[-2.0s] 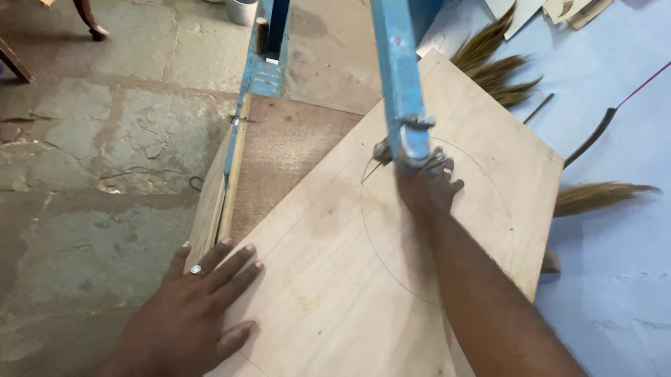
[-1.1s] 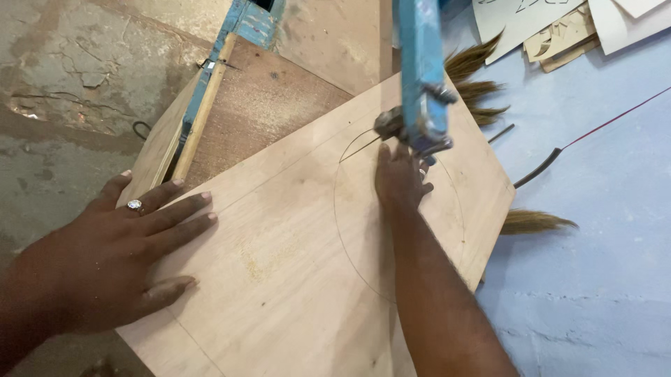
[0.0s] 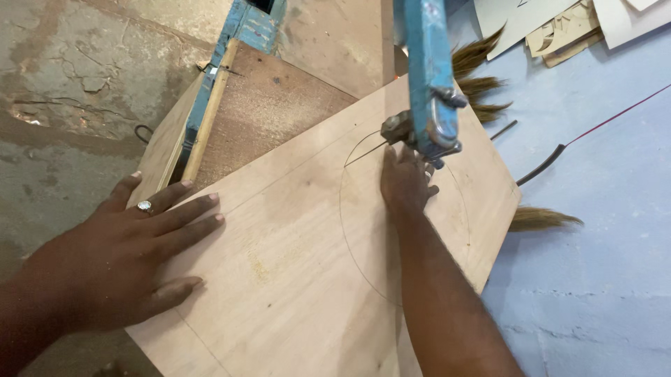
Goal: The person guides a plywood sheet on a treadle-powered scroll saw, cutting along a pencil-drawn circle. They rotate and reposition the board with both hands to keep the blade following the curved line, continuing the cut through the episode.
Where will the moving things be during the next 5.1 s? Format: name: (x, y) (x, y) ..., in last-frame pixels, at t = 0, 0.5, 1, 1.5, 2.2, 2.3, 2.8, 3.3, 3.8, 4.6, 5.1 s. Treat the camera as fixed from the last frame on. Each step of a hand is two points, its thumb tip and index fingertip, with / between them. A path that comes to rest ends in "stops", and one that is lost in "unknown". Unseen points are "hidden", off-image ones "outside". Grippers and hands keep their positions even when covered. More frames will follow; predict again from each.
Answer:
plywood sheet with pencil-drawn circle: (359, 225) (359, 226) (358, 226) (359, 225) (358, 227) (357, 228) (354, 229) (354, 228) (353, 230) (349, 232) (345, 234)
left hand: (197, 286)/(219, 216) (198, 279)/(217, 212) (194, 277)/(220, 208) (196, 275)/(221, 207) (195, 273)/(219, 209) (195, 270)/(220, 205) (190, 266)/(211, 204) (184, 260)/(208, 198) (186, 254)/(212, 188) (183, 257)/(209, 194) (177, 257)/(208, 193)
right hand: (388, 151)/(408, 153) (388, 155)/(410, 152) (391, 155)/(410, 156) (388, 157)/(415, 152) (379, 164)/(415, 155) (384, 162)/(408, 160) (385, 164)/(399, 170) (379, 165)/(408, 154) (387, 164)/(405, 164) (375, 169)/(414, 158) (377, 167)/(409, 158)

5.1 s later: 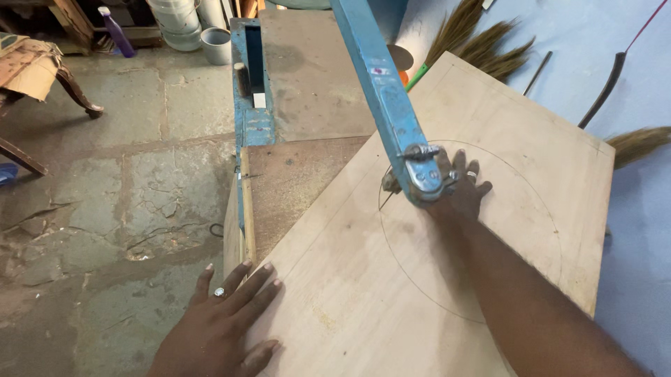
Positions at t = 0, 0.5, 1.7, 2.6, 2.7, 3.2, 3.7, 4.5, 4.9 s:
left hand: (276, 342)/(277, 279) (276, 338)/(276, 277) (276, 327)/(279, 264) (275, 317)/(277, 256) (274, 316)/(276, 255) (272, 312)/(275, 253) (271, 309)/(273, 253) (263, 308)/(271, 250) (269, 299)/(274, 242)

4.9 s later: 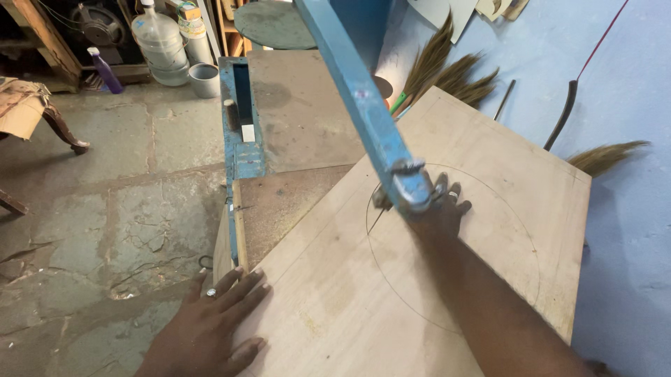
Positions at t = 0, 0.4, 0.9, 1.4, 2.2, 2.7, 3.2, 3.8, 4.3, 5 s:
plywood sheet with pencil-drawn circle: (402, 275) (400, 273) (398, 274) (401, 273) (398, 273) (393, 277) (401, 263) (393, 236) (393, 234) (393, 265)
left hand: (264, 331)/(267, 273) (263, 330)/(268, 272) (258, 331)/(262, 273) (259, 327)/(262, 276) (252, 322)/(260, 269) (244, 318)/(253, 265) (254, 313)/(263, 259) (255, 272)/(248, 241) (254, 271)/(239, 242) (246, 274)/(226, 240)
right hand: (405, 199)/(426, 177) (404, 200)/(427, 174) (404, 200)/(426, 172) (404, 196)/(430, 171) (401, 202)/(427, 173) (405, 203)/(425, 172) (401, 196)/(429, 170) (387, 199)/(397, 176) (387, 196)/(391, 175) (390, 198)/(410, 177)

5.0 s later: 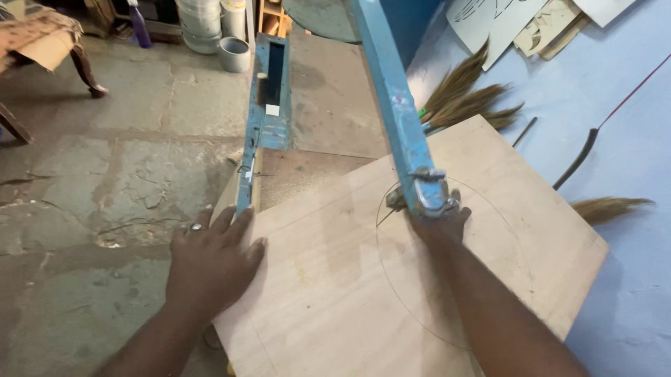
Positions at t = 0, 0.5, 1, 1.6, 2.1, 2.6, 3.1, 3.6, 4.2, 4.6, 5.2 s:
left hand: (261, 244)/(246, 206) (264, 246)/(248, 208) (264, 246)/(248, 206) (262, 247)/(245, 205) (262, 243)/(243, 205) (259, 243)/(243, 204) (258, 242)/(241, 201) (257, 239)/(239, 200) (256, 235)/(239, 194) (255, 232)/(238, 194) (255, 230)/(238, 190)
right hand: (406, 205)/(428, 190) (407, 214)/(432, 190) (413, 206)/(431, 197) (428, 196)/(429, 192) (418, 199)/(431, 197) (418, 203)/(434, 198) (416, 203)/(434, 197) stops

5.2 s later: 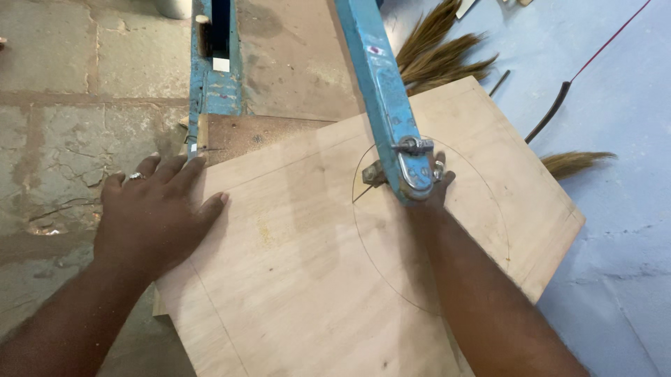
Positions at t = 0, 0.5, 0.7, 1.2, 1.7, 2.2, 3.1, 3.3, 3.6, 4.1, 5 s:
left hand: (220, 202)/(195, 157) (220, 197)/(197, 153) (221, 194)/(198, 149) (223, 193)/(203, 148) (223, 191)/(203, 146) (222, 187)/(199, 145) (222, 184)/(201, 143) (223, 182)/(202, 140) (222, 182)/(203, 140) (222, 179)/(205, 135) (219, 171)/(204, 128)
right hand: (394, 162)/(415, 147) (393, 163)/(416, 147) (393, 165)/(416, 147) (394, 168)/(418, 149) (394, 169)/(420, 148) (392, 171)/(420, 147) (390, 174)/(421, 147) (389, 173)/(419, 145) (387, 175)/(418, 146) (387, 178)/(419, 146) (376, 182)/(415, 148)

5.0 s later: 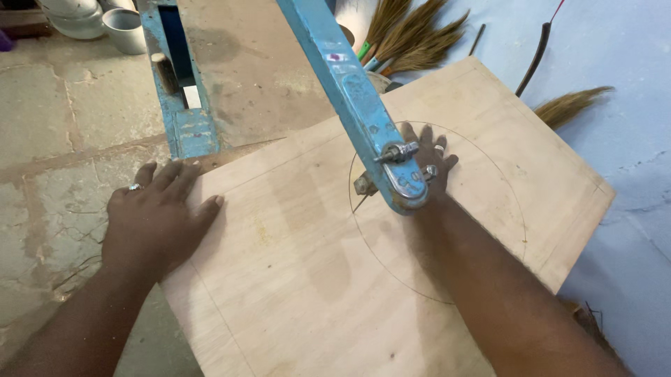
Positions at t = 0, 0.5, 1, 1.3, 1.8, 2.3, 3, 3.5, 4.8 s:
plywood sheet with pencil-drawn circle: (382, 241) (380, 238) (370, 230) (363, 230) (363, 234) (367, 238) (369, 236) (369, 237) (373, 240)
left hand: (216, 204)/(191, 165) (213, 194)/(187, 156) (206, 185)/(176, 146) (210, 211)/(159, 176) (208, 215)/(152, 187) (209, 213)/(159, 184) (208, 206)/(157, 175) (211, 204)/(161, 172) (217, 190)/(168, 158)
right hand: (373, 172)/(404, 129) (371, 163)/(403, 125) (361, 157)/(385, 121) (352, 160)/(367, 123) (357, 172)/(370, 132) (373, 163)/(380, 134) (373, 162)/(382, 131) (374, 161)/(383, 130) (380, 163)/(389, 131)

